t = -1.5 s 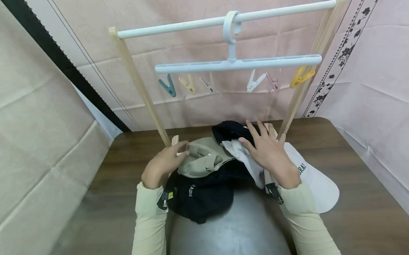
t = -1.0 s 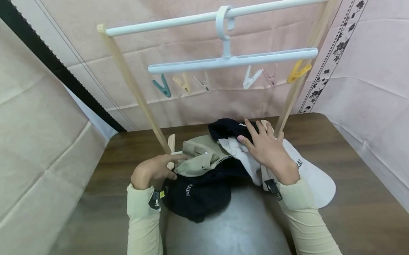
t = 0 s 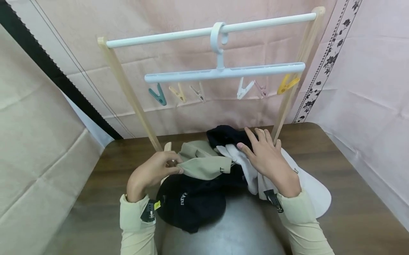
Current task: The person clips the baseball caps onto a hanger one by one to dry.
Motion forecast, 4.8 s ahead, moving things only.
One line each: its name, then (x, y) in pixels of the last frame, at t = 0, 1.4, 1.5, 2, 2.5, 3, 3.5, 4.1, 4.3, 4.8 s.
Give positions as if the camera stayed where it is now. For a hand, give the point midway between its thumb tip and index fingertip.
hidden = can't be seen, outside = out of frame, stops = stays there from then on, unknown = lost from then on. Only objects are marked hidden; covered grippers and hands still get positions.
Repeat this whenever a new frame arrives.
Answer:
khaki baseball cap: (201, 162) (199, 149) (199, 149) (198, 148) (200, 149) (200, 149) (204, 147) (209, 148) (211, 148) (223, 154)
left hand: (182, 170) (195, 151) (195, 150) (192, 146) (193, 134) (196, 108) (198, 90) (192, 84) (196, 85) (200, 92)
right hand: (241, 135) (196, 150) (197, 151) (197, 153) (203, 155) (202, 154) (208, 151) (213, 147) (214, 147) (218, 144)

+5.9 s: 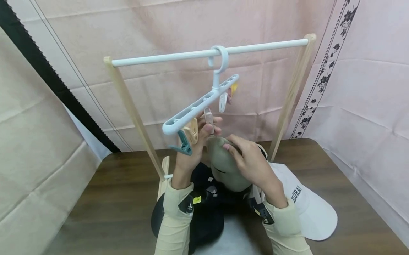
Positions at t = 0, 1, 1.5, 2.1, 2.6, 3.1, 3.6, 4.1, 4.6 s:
khaki baseball cap: (225, 164) (225, 163) (224, 163) (224, 162) (224, 161) (222, 159) stops
left hand: (210, 117) (201, 117) (206, 117) (207, 112) (204, 112) (203, 112) (208, 114) (206, 120) (195, 120)
right hand: (222, 147) (215, 143) (211, 146) (215, 140) (215, 136) (213, 135) (213, 133) stops

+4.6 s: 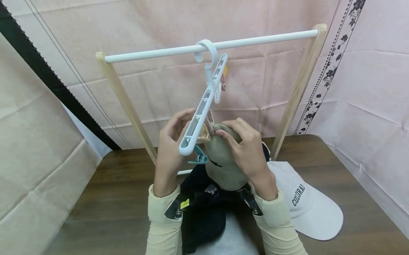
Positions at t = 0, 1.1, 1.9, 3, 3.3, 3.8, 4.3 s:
khaki baseball cap: (222, 157) (227, 159) (218, 155) (210, 159) (216, 159) stops
white Colorado baseball cap: (302, 197) (302, 197) (302, 197) (302, 197) (302, 197) (288, 201) (286, 201)
light blue clip hanger: (210, 91) (213, 90) (206, 91) (193, 93) stops
left hand: (194, 118) (206, 134) (189, 132) (196, 138) stops
right hand: (216, 131) (222, 129) (218, 132) (230, 147) (245, 152) (261, 168) (266, 171)

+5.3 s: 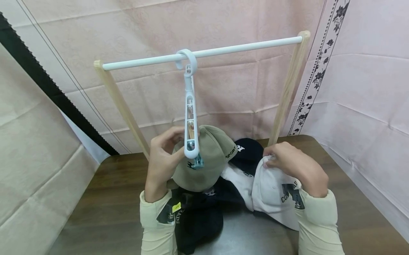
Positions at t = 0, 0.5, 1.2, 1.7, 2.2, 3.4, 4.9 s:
khaki baseball cap: (209, 156) (210, 155) (209, 154) (210, 152) (211, 152) (206, 134) (207, 131)
white Colorado baseball cap: (277, 191) (271, 189) (249, 198) (242, 198) (244, 203) (215, 186) (214, 181)
right hand: (263, 165) (259, 168) (242, 174) (229, 167) (230, 174) (207, 152) (202, 150)

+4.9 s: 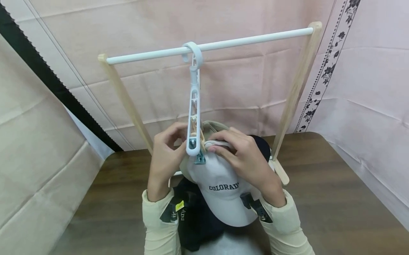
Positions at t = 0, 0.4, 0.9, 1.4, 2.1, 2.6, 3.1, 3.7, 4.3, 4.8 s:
khaki baseball cap: (213, 129) (214, 129) (219, 129) (219, 129) (219, 129) (219, 129) (219, 136) (212, 134) (216, 136) (223, 129)
white Colorado baseball cap: (223, 182) (223, 182) (225, 183) (225, 181) (224, 178) (223, 178) (222, 182) (218, 188) (213, 184) (217, 173)
light blue clip hanger: (195, 89) (195, 89) (197, 89) (198, 90) (200, 90) (212, 89) (212, 89) (216, 86) (230, 84) (230, 79)
left hand: (195, 132) (192, 133) (200, 134) (206, 129) (199, 131) (180, 130) (175, 127) (182, 123) (191, 130) (205, 134)
right hand: (208, 147) (209, 147) (212, 146) (216, 143) (228, 138) (236, 124) (218, 143) (214, 150) (211, 152) (218, 143)

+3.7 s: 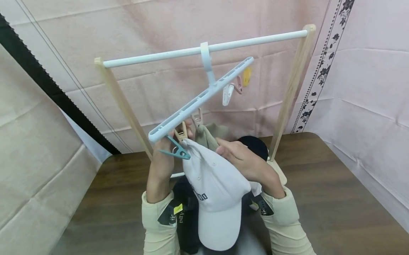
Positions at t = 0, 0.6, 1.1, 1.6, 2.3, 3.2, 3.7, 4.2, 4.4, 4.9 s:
khaki baseball cap: (210, 137) (215, 139) (222, 131) (228, 126) (224, 124) (194, 139) (191, 138) (194, 138) (196, 137) (197, 136)
white Colorado baseball cap: (216, 190) (210, 186) (214, 176) (217, 166) (200, 163) (172, 129) (167, 128) (168, 130) (167, 129) (164, 125)
light blue clip hanger: (213, 89) (227, 86) (227, 81) (229, 78) (239, 81) (212, 85) (207, 87) (208, 88) (207, 88) (204, 92)
left hand: (180, 126) (189, 132) (203, 137) (212, 140) (203, 129) (169, 141) (164, 139) (168, 136) (169, 132) (169, 121)
right hand: (212, 152) (209, 154) (216, 145) (222, 136) (205, 141) (224, 125) (251, 103) (248, 93) (250, 99) (249, 119)

